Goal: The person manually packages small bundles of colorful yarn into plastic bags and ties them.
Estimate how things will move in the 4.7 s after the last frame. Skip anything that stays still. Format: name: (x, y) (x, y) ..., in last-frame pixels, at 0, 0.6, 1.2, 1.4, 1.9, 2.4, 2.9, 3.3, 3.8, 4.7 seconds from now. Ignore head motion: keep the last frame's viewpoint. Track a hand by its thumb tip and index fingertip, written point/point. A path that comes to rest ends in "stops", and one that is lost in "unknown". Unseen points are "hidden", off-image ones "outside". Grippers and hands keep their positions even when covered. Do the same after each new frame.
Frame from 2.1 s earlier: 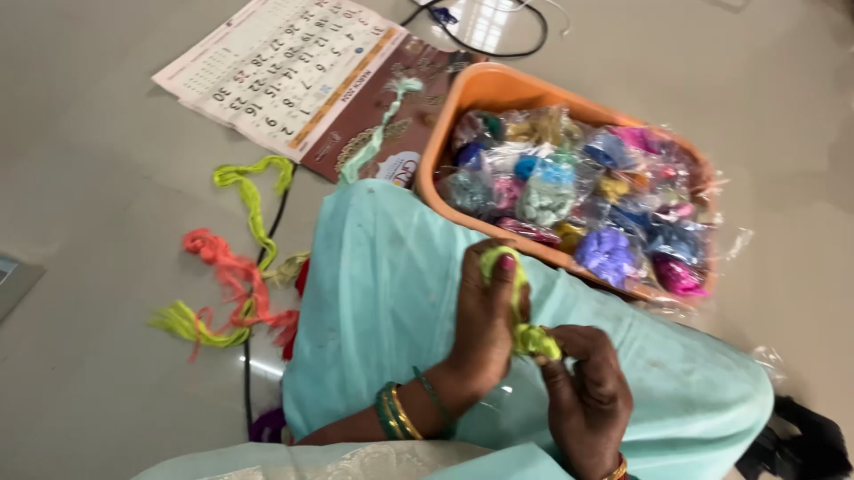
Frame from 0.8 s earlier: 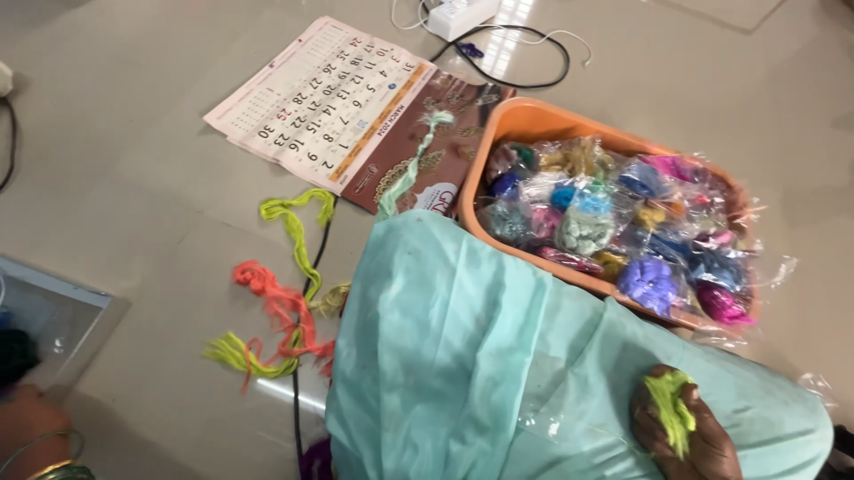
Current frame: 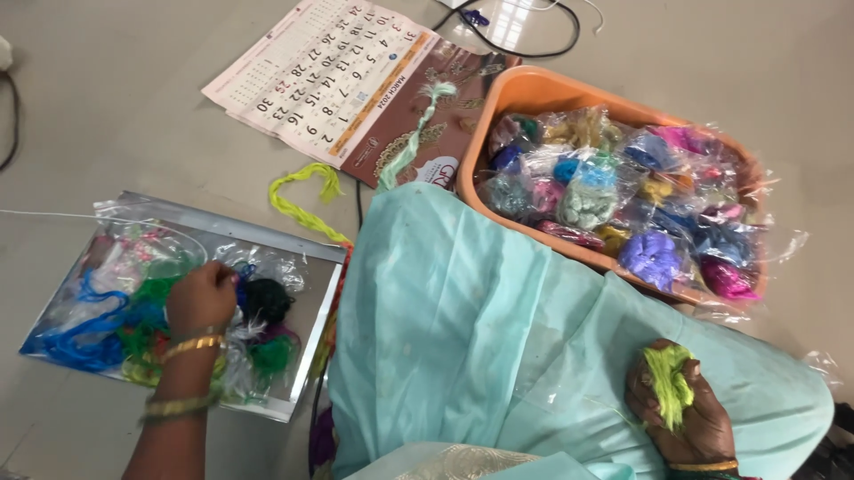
lime green yarn bundle: (667, 381) (657, 384) (641, 393) (639, 389) (653, 383) (652, 381) (652, 384) (649, 384) (646, 382) (644, 390)
small clear plastic bag: hidden hidden hidden hidden hidden hidden hidden hidden (275, 253) (562, 332)
left hand: (244, 280)/(239, 278) (219, 257)/(211, 255) (353, 242)/(349, 238) (280, 225)/(272, 222) (259, 265)/(245, 241) (262, 230)/(252, 228) (321, 217)/(322, 208) (236, 257)/(223, 239) (289, 256)/(287, 259) (555, 287)/(559, 289)
right hand: (698, 364)/(654, 347) (688, 368)/(647, 351) (670, 377)/(633, 356) (670, 376)/(631, 355) (683, 370)/(643, 351) (684, 367)/(641, 349) (685, 370)/(640, 352) (680, 368)/(638, 350) (678, 368)/(637, 347) (679, 379)/(639, 355)

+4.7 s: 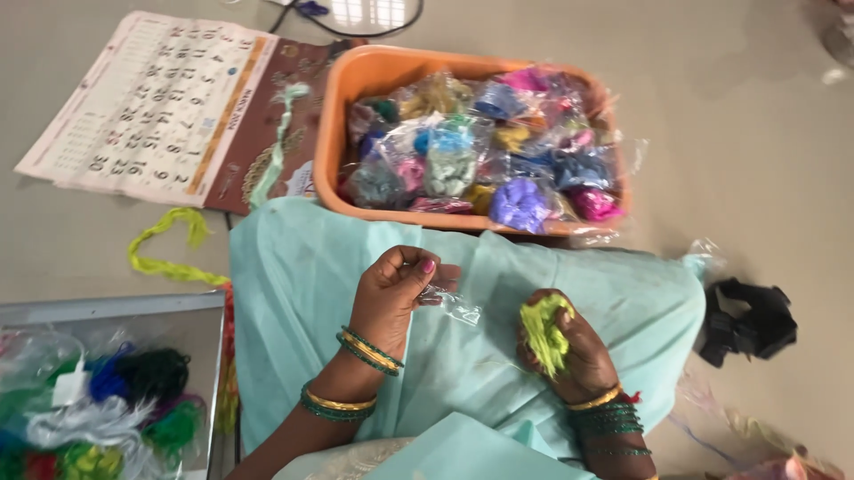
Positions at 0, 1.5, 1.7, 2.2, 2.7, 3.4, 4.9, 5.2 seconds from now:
lime green yarn bundle: (544, 332) (550, 358) (570, 325) (530, 372) (523, 394) (539, 407) (537, 341) (536, 344)
small clear plastic bag: (451, 304) (502, 369) (505, 329) (501, 346) (508, 349) (501, 357) (508, 348) (503, 343)
left hand: (432, 264)/(439, 263) (503, 345)/(511, 343) (499, 312)/(484, 308) (510, 326)/(485, 327) (515, 330)/(506, 326) (504, 385)/(540, 318) (521, 384)/(529, 321) (524, 380)/(526, 314)
right hand: (568, 312)/(535, 300) (554, 383)/(535, 360) (560, 357)/(544, 321) (536, 390)/(519, 349) (541, 414)/(518, 379) (564, 437)/(523, 396) (534, 359)/(532, 339) (538, 368)/(533, 338)

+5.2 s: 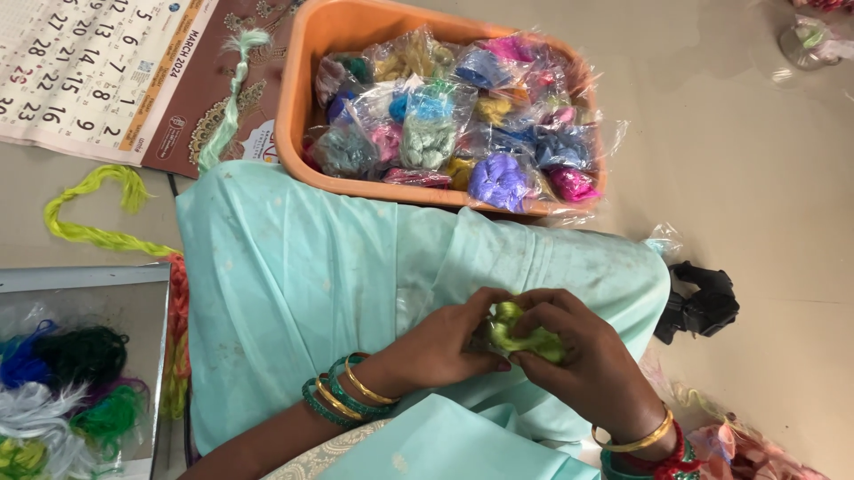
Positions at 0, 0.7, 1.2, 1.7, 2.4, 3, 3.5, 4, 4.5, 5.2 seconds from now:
lime green yarn bundle: (522, 333) (573, 354) (541, 308) (587, 316) (530, 326) (515, 324) (509, 327) (511, 329) (507, 327) (486, 332)
small clear plastic bag: (488, 331) (487, 314) (525, 349) (492, 318) (487, 324) (486, 325) (483, 328) (479, 327) (472, 326) (465, 334)
left hand: (507, 369)/(513, 303) (510, 338)/(519, 288) (525, 360)/(529, 301) (505, 343)/(518, 297) (508, 364)/(515, 287) (505, 354)/(512, 298) (506, 349)/(513, 291) (503, 349)/(504, 265) (479, 347)/(477, 294) (468, 318)/(473, 314)
right hand: (522, 357)/(519, 327) (605, 332)/(590, 323) (556, 299)/(535, 258) (601, 302)/(599, 282) (545, 340)/(524, 307) (525, 340)/(507, 302) (517, 342)/(508, 320) (510, 354)/(498, 316) (509, 345)/(504, 312) (485, 343)/(487, 320)

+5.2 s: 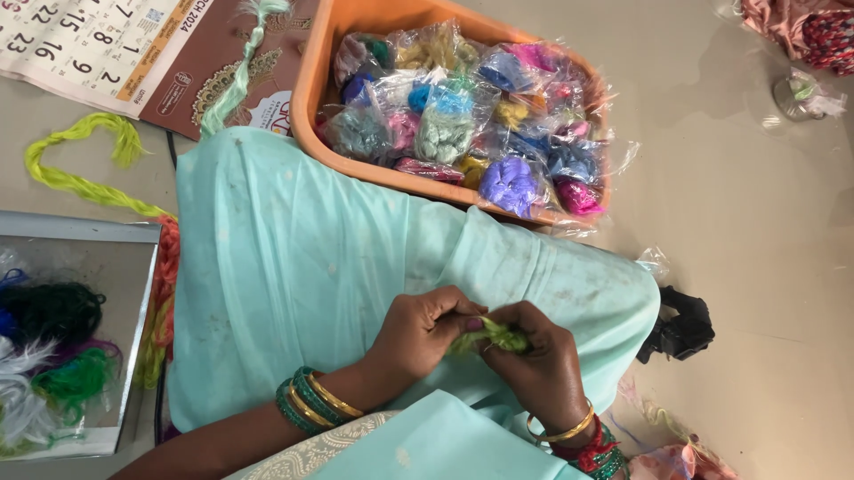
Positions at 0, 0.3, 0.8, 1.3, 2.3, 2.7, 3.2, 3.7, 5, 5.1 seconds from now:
lime green yarn bundle: (488, 336) (479, 335) (513, 315) (521, 321) (533, 312) stops
small clear plastic bag: (467, 336) (463, 334) (468, 298) (467, 280) hidden hidden hidden hidden hidden hidden
left hand: (472, 321)/(477, 317) (474, 312)/(473, 313) (486, 321)/(483, 270) (446, 281)/(459, 242) outside outside outside outside outside outside
right hand: (484, 348)/(489, 325) (485, 343)/(484, 322) (535, 313)/(528, 295) (527, 329)/(525, 298) (506, 307)/(523, 312) (506, 302)/(522, 307) stops

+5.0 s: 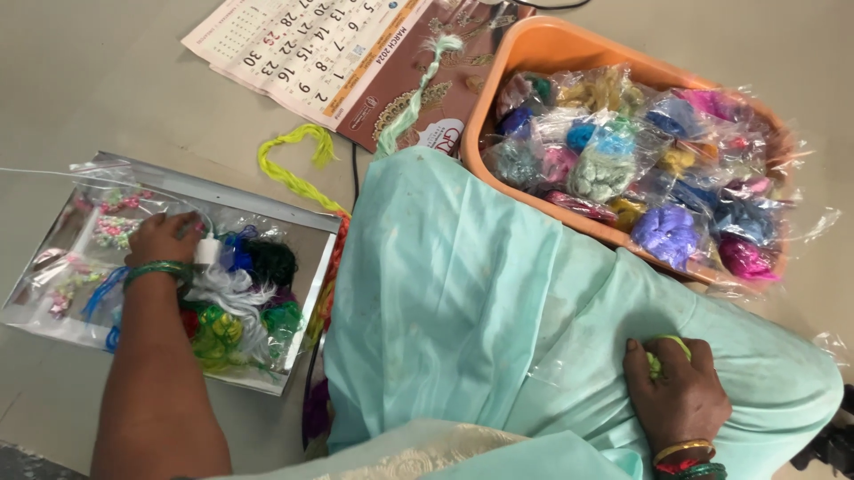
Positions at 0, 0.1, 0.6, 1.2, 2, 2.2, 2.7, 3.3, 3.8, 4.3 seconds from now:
lime green yarn bundle: (664, 353) (664, 354) (664, 356) (663, 354) (662, 354) (660, 355) (658, 359) (659, 359) (652, 363) (638, 213)
shallow metal tray of loose yarn: (173, 273) (173, 273) (173, 273) (173, 273) (151, 263) (163, 267) stops
orange plastic basket of bagged yarn: (627, 156) (627, 156) (627, 156) (627, 156) (627, 156) (627, 156) (627, 156) (627, 156) (627, 156) (634, 134)
loose dark green yarn: (268, 263) (268, 263) (268, 263) (272, 260) (208, 256) (198, 260) (198, 260) (198, 260) hidden hidden
left hand: (198, 230)/(185, 214) (200, 227)/(190, 217) (183, 248)/(185, 231) (271, 253)/(252, 224) (239, 279)/(243, 252) (272, 314)/(269, 274) (294, 311)/(283, 277) (342, 297)/(324, 271) (607, 312)/(631, 283) (590, 318)/(556, 293)
right hand: (633, 343)/(648, 347) (633, 345)/(647, 348) (630, 344)/(646, 347) (631, 343)/(646, 346) (630, 343)/(646, 346) (629, 344)/(644, 348) (628, 347)/(642, 352) (626, 351)/(640, 355) (628, 355)/(642, 358) (622, 238)/(624, 211)

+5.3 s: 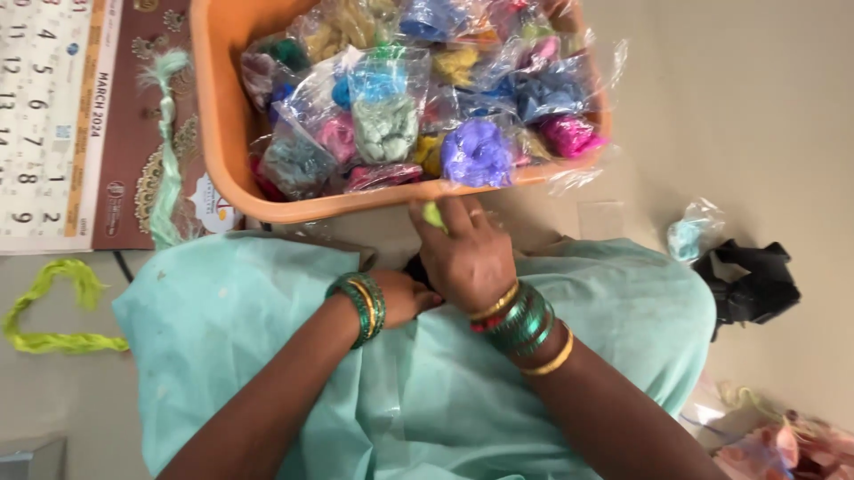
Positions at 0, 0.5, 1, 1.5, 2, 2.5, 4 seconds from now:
lime green yarn bundle: (434, 215) (466, 224) (498, 234) (530, 245) (711, 292) hidden (718, 424)
orange plastic basket of bagged yarn: (400, 96) (408, 97) (408, 97) (408, 97) (425, 112) (397, 112) (368, 136)
bagged pale blue yarn: (691, 233) (691, 233) (691, 233) (691, 233) (691, 233) (691, 233) (689, 369)
left hand: (430, 303)/(423, 305) (342, 292)/(337, 275) (358, 260)/(340, 245) (364, 268)/(343, 255) (390, 203)/(400, 175) (384, 220)/(394, 193) (635, 358)/(646, 350)
right hand: (431, 236)/(416, 201) (413, 335)/(401, 328) (416, 298)/(412, 298) (520, 265)/(512, 248) (695, 264)/(721, 236) (672, 279)/(681, 276) (740, 405)/(721, 387)

